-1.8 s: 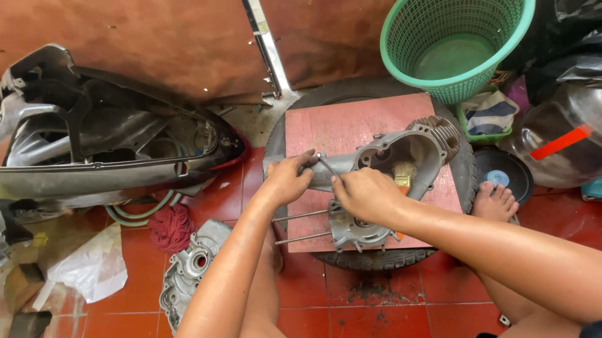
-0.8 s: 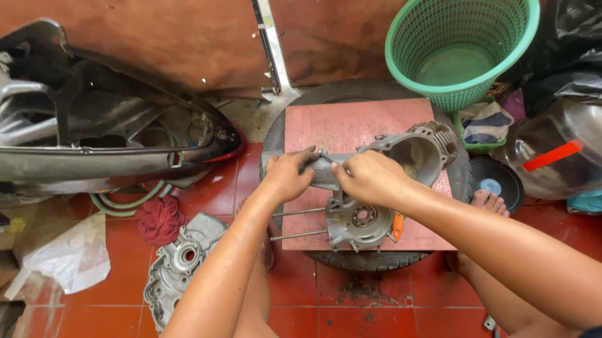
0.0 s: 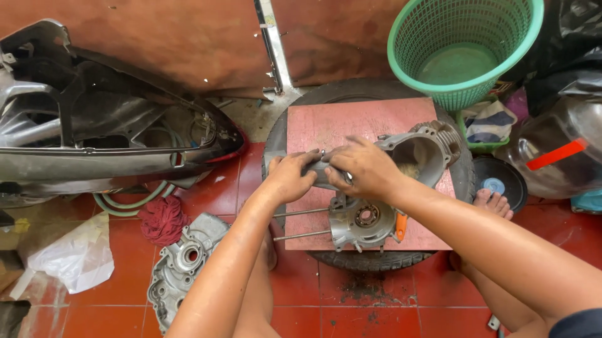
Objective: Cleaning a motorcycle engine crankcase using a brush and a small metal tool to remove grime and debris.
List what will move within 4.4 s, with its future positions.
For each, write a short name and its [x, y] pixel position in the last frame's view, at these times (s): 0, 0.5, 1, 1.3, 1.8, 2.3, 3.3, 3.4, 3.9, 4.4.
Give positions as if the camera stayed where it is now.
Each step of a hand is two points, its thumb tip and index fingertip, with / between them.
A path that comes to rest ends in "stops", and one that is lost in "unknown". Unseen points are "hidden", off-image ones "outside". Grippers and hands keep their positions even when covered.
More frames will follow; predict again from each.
small metal wrench: [340, 169] [341, 165] [340, 161] [337, 162] [337, 169] [341, 167] [344, 169] [342, 171] [339, 159] [320, 110]
left hand: [311, 174]/[320, 159] [312, 177]/[319, 157] [315, 177]/[318, 156] [318, 188]/[311, 143] [368, 175]/[359, 134] [358, 155]/[358, 135] [354, 156]/[351, 170] [355, 157]/[349, 171] [347, 147]/[347, 168] [314, 99]/[326, 120]
right hand: [329, 170]/[334, 164] [333, 156]/[339, 156] [332, 155]/[333, 151] [330, 157]/[332, 151] [341, 160]/[344, 157] [342, 160]/[350, 161] [380, 147]/[390, 142] [379, 150]/[387, 145] [376, 151]/[384, 146] [375, 155]/[384, 150]

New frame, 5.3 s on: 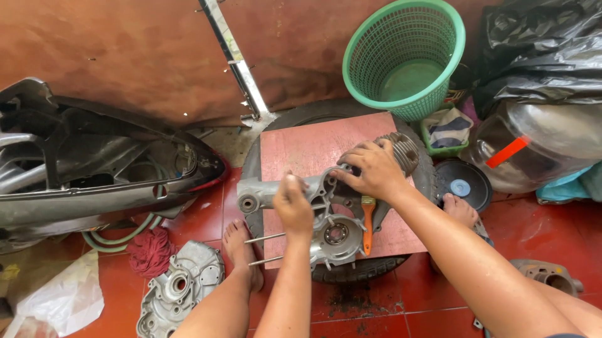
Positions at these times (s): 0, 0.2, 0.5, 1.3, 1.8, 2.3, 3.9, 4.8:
small metal wrench: [299, 184] [294, 190] [301, 202] [292, 200] [288, 195] [276, 173] [282, 196] [266, 198]
left hand: [290, 176]/[307, 192] [309, 187]/[318, 205] [313, 202]/[313, 215] [300, 188]/[305, 211] [295, 183]/[305, 203] [258, 152]/[284, 180] [275, 208]/[301, 227] [242, 223]/[240, 217]
right hand: [333, 171]/[340, 164] [332, 172]/[338, 164] [331, 171]/[336, 164] [332, 173]/[338, 163] [330, 173]/[336, 162] [330, 174]/[336, 163] [272, 166]/[282, 183] [282, 176]/[281, 177]

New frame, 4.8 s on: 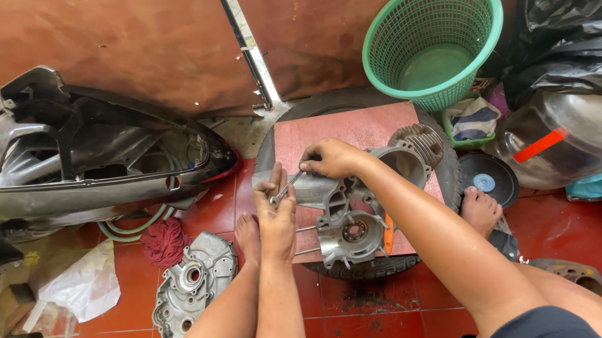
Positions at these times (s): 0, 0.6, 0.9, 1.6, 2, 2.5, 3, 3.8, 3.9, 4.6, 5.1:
small metal wrench: [287, 189] [291, 188] [290, 189] [306, 189] [301, 189] [304, 172] [296, 173] [304, 171] [305, 171] [299, 173] [300, 152]
left hand: [263, 214]/[261, 208] [290, 197]/[287, 193] [289, 197]/[286, 195] [320, 203]/[307, 187] [274, 211]/[269, 202] [267, 201]/[276, 207] [256, 160]/[289, 179] [277, 166]/[305, 187] [278, 165]/[308, 185] [273, 161]/[307, 170] [277, 122]/[303, 143]
right hand: [304, 167]/[303, 168] [304, 165]/[302, 168] [304, 169]/[298, 169] [300, 157]/[302, 171] [300, 156]/[306, 173] [303, 150]/[307, 171] [303, 146]/[307, 171] [306, 143]/[305, 167] [308, 141]/[307, 165] [306, 139]/[308, 163] [307, 135]/[305, 161]

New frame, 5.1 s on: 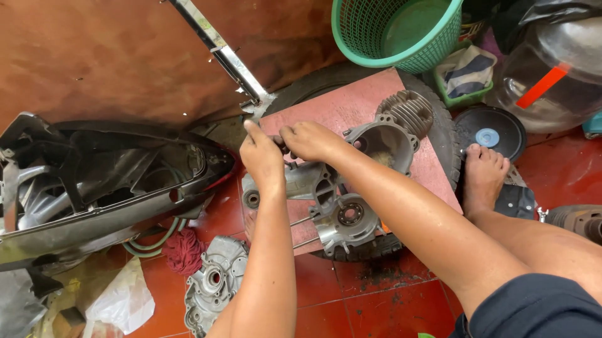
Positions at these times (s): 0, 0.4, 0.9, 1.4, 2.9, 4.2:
small metal wrench: [279, 146] [276, 145] [283, 173] [290, 175] [287, 175] [274, 155]
grey engine crankcase with long studs: [334, 181] [334, 181] [334, 181] [334, 181] [337, 182] [353, 165]
left hand: [247, 122]/[279, 138] [236, 123]/[267, 132] [261, 173]/[291, 173] [277, 195]/[296, 177] [286, 175]/[285, 172] [304, 165]/[308, 159]
right hand: [284, 128]/[289, 154] [284, 123]/[292, 144] [283, 133]/[292, 159] [285, 136]/[292, 161] [305, 159]/[293, 154] [274, 165]/[280, 153]

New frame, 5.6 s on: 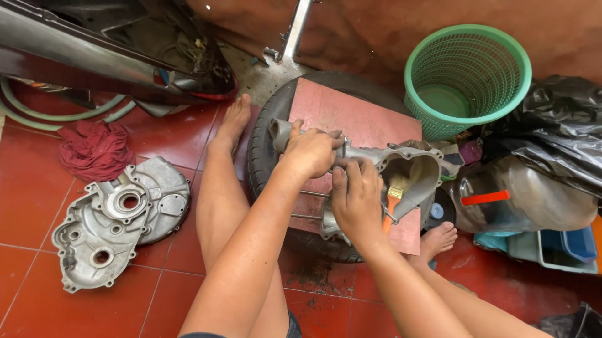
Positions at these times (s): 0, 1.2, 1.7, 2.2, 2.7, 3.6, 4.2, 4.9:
small metal wrench: [343, 152] [362, 112] [358, 110] [355, 115] [368, 107] [354, 113] stops
left hand: [330, 154]/[341, 146] [335, 147]/[347, 142] [344, 161]/[348, 142] [343, 166]/[347, 143] [343, 166]/[342, 146] [345, 171]/[331, 127] [350, 161]/[345, 141] [347, 162]/[347, 140]
right hand: [338, 167]/[336, 168] [373, 71]/[368, 97] [354, 70]/[350, 99] [356, 72]/[350, 97] [364, 87]/[353, 116] [362, 65]/[351, 87] [341, 75]/[335, 100] [351, 75]/[343, 95]

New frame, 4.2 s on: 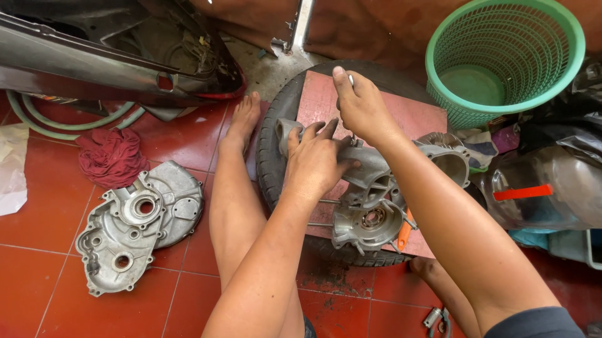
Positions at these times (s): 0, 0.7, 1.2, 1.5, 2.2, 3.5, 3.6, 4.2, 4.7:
small metal wrench: [353, 108] [358, 107] [366, 110] [365, 114] [367, 121] [359, 123] [365, 126] [370, 130] [373, 133]
left hand: [355, 165]/[349, 143] [352, 166]/[351, 141] [368, 190]/[350, 138] [371, 192]/[345, 131] [361, 188]/[345, 139] [367, 194]/[347, 138] stops
right hand: [341, 72]/[336, 99] [352, 70]/[345, 92] [361, 64]/[358, 84] [373, 60]/[364, 88] [362, 101]/[350, 126] [363, 73]/[362, 106] [375, 83]/[368, 122] [367, 92]/[357, 126] [373, 95]/[360, 130]

